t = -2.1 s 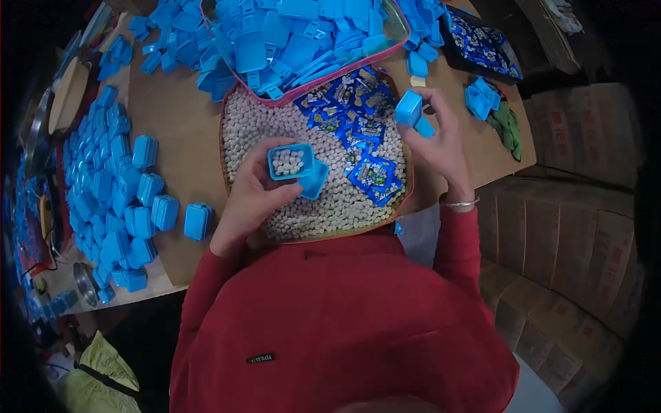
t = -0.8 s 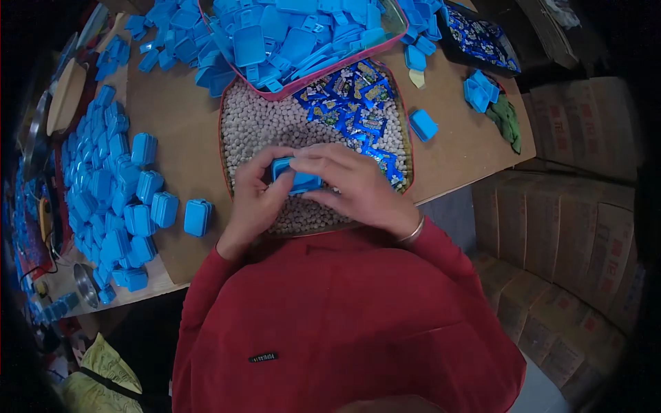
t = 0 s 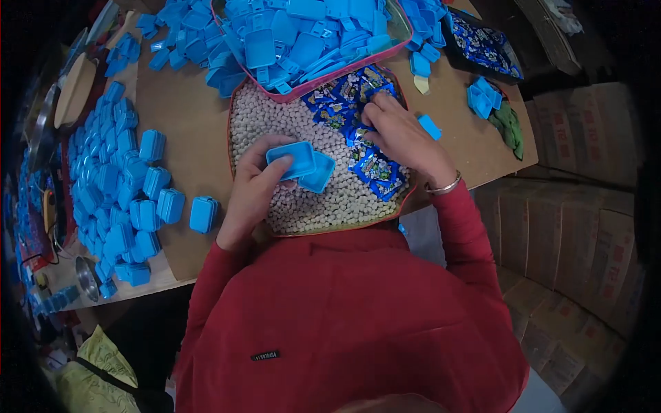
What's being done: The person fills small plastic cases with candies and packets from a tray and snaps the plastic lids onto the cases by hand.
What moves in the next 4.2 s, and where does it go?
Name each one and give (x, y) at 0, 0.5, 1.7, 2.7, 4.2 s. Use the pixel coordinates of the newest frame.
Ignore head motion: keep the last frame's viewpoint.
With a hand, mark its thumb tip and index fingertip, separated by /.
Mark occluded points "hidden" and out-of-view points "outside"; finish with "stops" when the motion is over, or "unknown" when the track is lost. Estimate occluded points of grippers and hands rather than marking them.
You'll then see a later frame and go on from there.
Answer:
blue plastic case tub: (291, 170) (305, 172) (280, 174) hidden (303, 181)
blue plastic case tub: (290, 159) (304, 162) (279, 164) (298, 174) (307, 168)
blue plastic lid with tabs: hidden hidden (350, 139) (297, 164) (309, 156)
small blue foil packet: (368, 117) (316, 162) (281, 165) hidden hidden
left hand: (289, 158)/(294, 143) (305, 171)/(304, 144) (289, 160)/(285, 144) (308, 185)/(302, 145) (293, 174)/(299, 152)
right hand: (368, 130)/(372, 118) (334, 152)/(326, 145) (361, 153)/(361, 129) (321, 178)/(310, 161) (309, 202)/(307, 145)

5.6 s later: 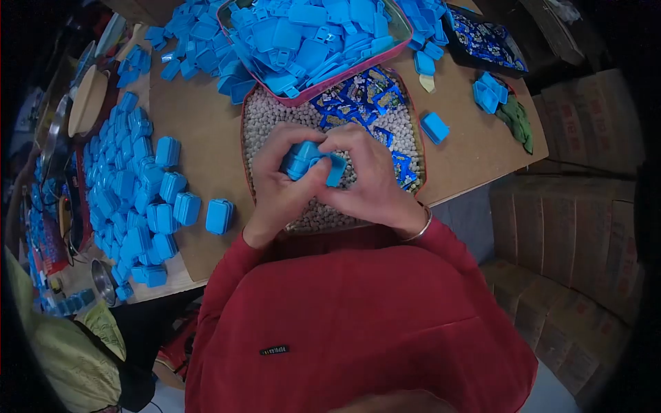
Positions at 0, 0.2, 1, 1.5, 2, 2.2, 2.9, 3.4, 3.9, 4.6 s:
blue plastic case tub: (297, 167) (310, 144) (282, 172) (296, 191) (131, 153) (256, 188) (271, 197) (284, 202) (247, 187) (258, 201)
blue plastic case tub: (305, 160) (310, 161) (283, 186) (272, 191) (261, 197) (257, 199) (270, 212) (279, 216) (251, 195) (255, 218)
blue plastic lid with tabs: (312, 154) (308, 173) (282, 195) (272, 200) (261, 205) (257, 208) (269, 221) (276, 224) (259, 198) (253, 227)
left hand: (327, 173)/(317, 132) (303, 183)/(267, 118) (301, 186)/(268, 135) (305, 187)/(317, 146) (138, 151)/(116, 113) (283, 208)/(252, 137) (299, 204)/(267, 168) (304, 212)/(298, 182) (256, 187)/(232, 142) (282, 211)/(242, 188)
right hand: (314, 182)/(325, 148) (319, 186)/(340, 139) (310, 178)/(306, 172) (311, 182)/(314, 168) (331, 179)/(312, 164) (285, 193)/(274, 180) (303, 204)/(308, 197) (310, 209)/(316, 193) (336, 190)/(326, 175) (291, 209)/(287, 199)

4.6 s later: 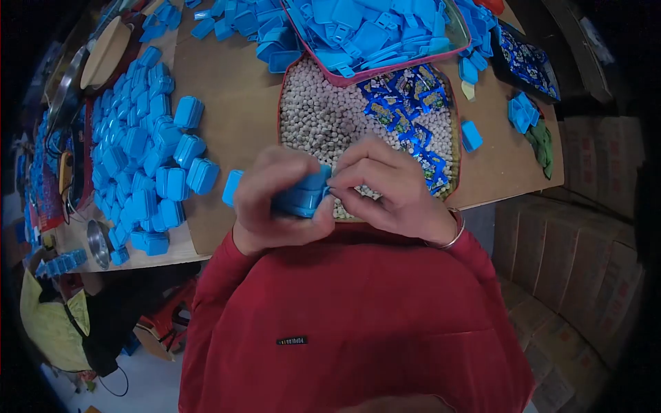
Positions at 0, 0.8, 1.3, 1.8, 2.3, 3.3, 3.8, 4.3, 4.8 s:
blue plastic case tub: (307, 182) (317, 173) (316, 168) (318, 179) (325, 168) (335, 180) (350, 187) (343, 175) (341, 172)
blue plastic case tub: (301, 200) (316, 188) (313, 185) (321, 191) (327, 180) (330, 197) (342, 203) (337, 193) (333, 190)
blue plastic lid with tabs: (297, 211) (314, 200) (312, 196) (323, 199) (334, 188) (331, 207) (339, 215) (334, 205) (332, 203)
left hand: (330, 197)/(303, 166) (341, 207)/(292, 101) (346, 205)/(298, 107) (341, 208)/(325, 148) (355, 195)/(319, 126) (355, 190)/(358, 157) (363, 223)/(376, 154) (361, 210)/(349, 137) (364, 216)/(336, 125)
right hand: (338, 196)/(339, 185) (353, 184)/(361, 161) (350, 191)/(348, 181) (345, 184)/(347, 179) (350, 200)/(348, 162) (365, 190)/(368, 175) (369, 217)/(379, 183) (363, 202)/(371, 169) (365, 202)/(374, 190)

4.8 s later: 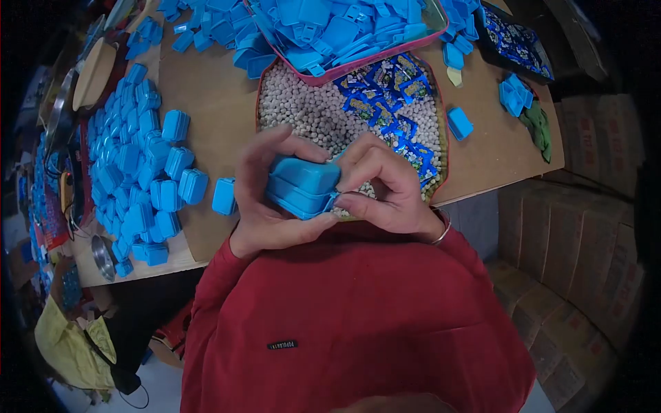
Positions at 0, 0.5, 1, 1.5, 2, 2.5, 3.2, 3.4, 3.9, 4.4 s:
blue plastic case tub: (307, 176) (305, 172) (318, 139) (342, 148) (351, 157) (346, 156) (349, 157) (357, 167) (343, 157) (343, 163)
blue plastic case tub: (301, 194) (300, 195) (313, 160) (350, 141) (383, 132) (465, 149) (455, 156) stops
blue plastic case tub: (460, 122) (460, 122) (460, 122) (460, 122) (460, 122) (460, 122) (475, 108) (384, 154) (357, 161) (367, 166)
blue plastic lid with tabs: (296, 208) (297, 208) (316, 172) (358, 135) (393, 131) (470, 148) (459, 154) stops
left hand: (337, 217)/(292, 129) (340, 207)/(283, 135) (326, 176)/(303, 116) (340, 148)/(338, 118) (344, 180)/(328, 134) (342, 182)/(326, 132) (346, 183)/(338, 128) (359, 183)/(355, 134) (357, 184)/(346, 149) (347, 169)/(340, 127)
right hand: (337, 203)/(343, 191) (336, 191)/(308, 141) (328, 179)/(332, 141) (345, 163)/(351, 118) (379, 158)/(398, 115) (460, 158)/(472, 136) (462, 124)/(470, 96) (394, 165)/(380, 128) (371, 168)/(340, 138) (378, 162)/(350, 141)

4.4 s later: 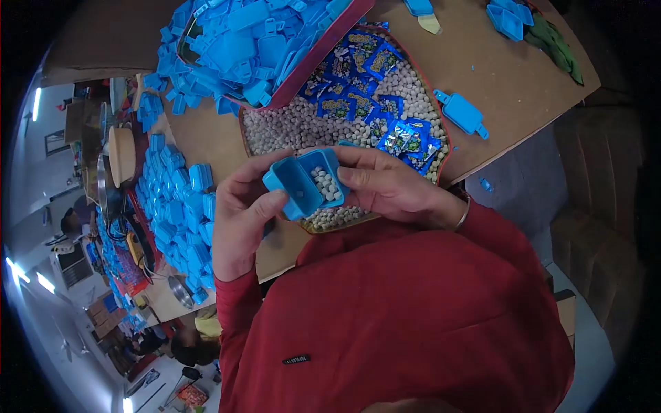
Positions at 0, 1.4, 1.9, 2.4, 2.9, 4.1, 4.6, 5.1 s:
blue plastic case tub: (290, 189) (300, 173) (546, 146) hidden hidden hidden hidden hidden
blue plastic case tub: (461, 116) (461, 116) (461, 116) (461, 116) (461, 114) (318, 167) (299, 169) (302, 176)
blue plastic case tub: (324, 179) (322, 206) (346, 193) (327, 191) (333, 174) (301, 156) (287, 157) (294, 161)
blue plastic lid with tabs: (463, 113) (463, 113) (463, 113) (463, 113) (460, 109) (323, 180) (305, 182) (304, 185)
left hand: (286, 198)/(284, 152) (304, 199)/(287, 156) (330, 218)/(333, 177) (328, 211)/(315, 179) (337, 198)/(326, 159) (320, 203)/(299, 155) (303, 205)/(284, 156) (319, 182)/(289, 143)
right hand: (334, 170)/(303, 159) (329, 186)/(315, 144) (544, 149)/(549, 147) (477, 135)/(491, 137) (459, 128)/(467, 106) (328, 193)/(317, 137) (321, 198)/(301, 134) (319, 199)/(300, 159)

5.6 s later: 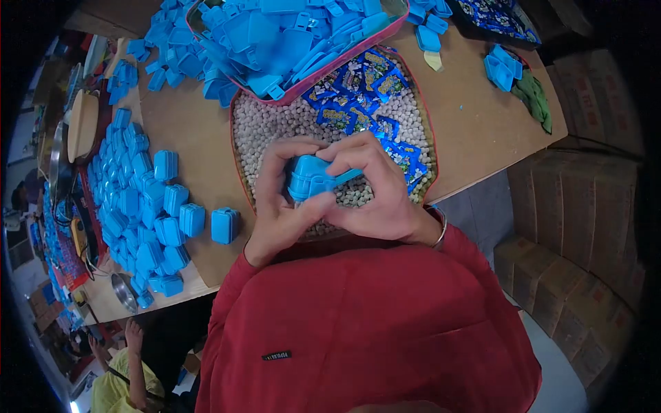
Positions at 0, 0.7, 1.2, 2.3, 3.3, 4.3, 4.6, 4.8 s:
blue plastic case tub: (310, 184) (299, 180) (294, 200) (193, 178) (199, 182) stops
blue plastic case tub: (311, 168) (291, 165) (295, 182) (186, 178) stops
blue plastic case tub: (346, 167) (346, 167) hidden (357, 173) (275, 186) (322, 193) (319, 189) (312, 189)
blue plastic lid with tabs: (311, 193) (304, 186) (294, 211) (199, 178) (205, 182) stops
left hand: (331, 198)/(307, 143) (301, 187)/(290, 140) (315, 201)/(284, 160) (210, 168)/(190, 151) (271, 206)/(264, 172) (317, 211)/(317, 180) (317, 211)/(316, 177) (312, 215)/(313, 175)
right hand: (324, 201)/(330, 167) (322, 185)/(311, 154) (324, 193)/(305, 185) (343, 168)/(324, 155) (340, 206)/(321, 184) (336, 197)/(319, 185) (363, 201)/(362, 196) (360, 203)/(359, 197)

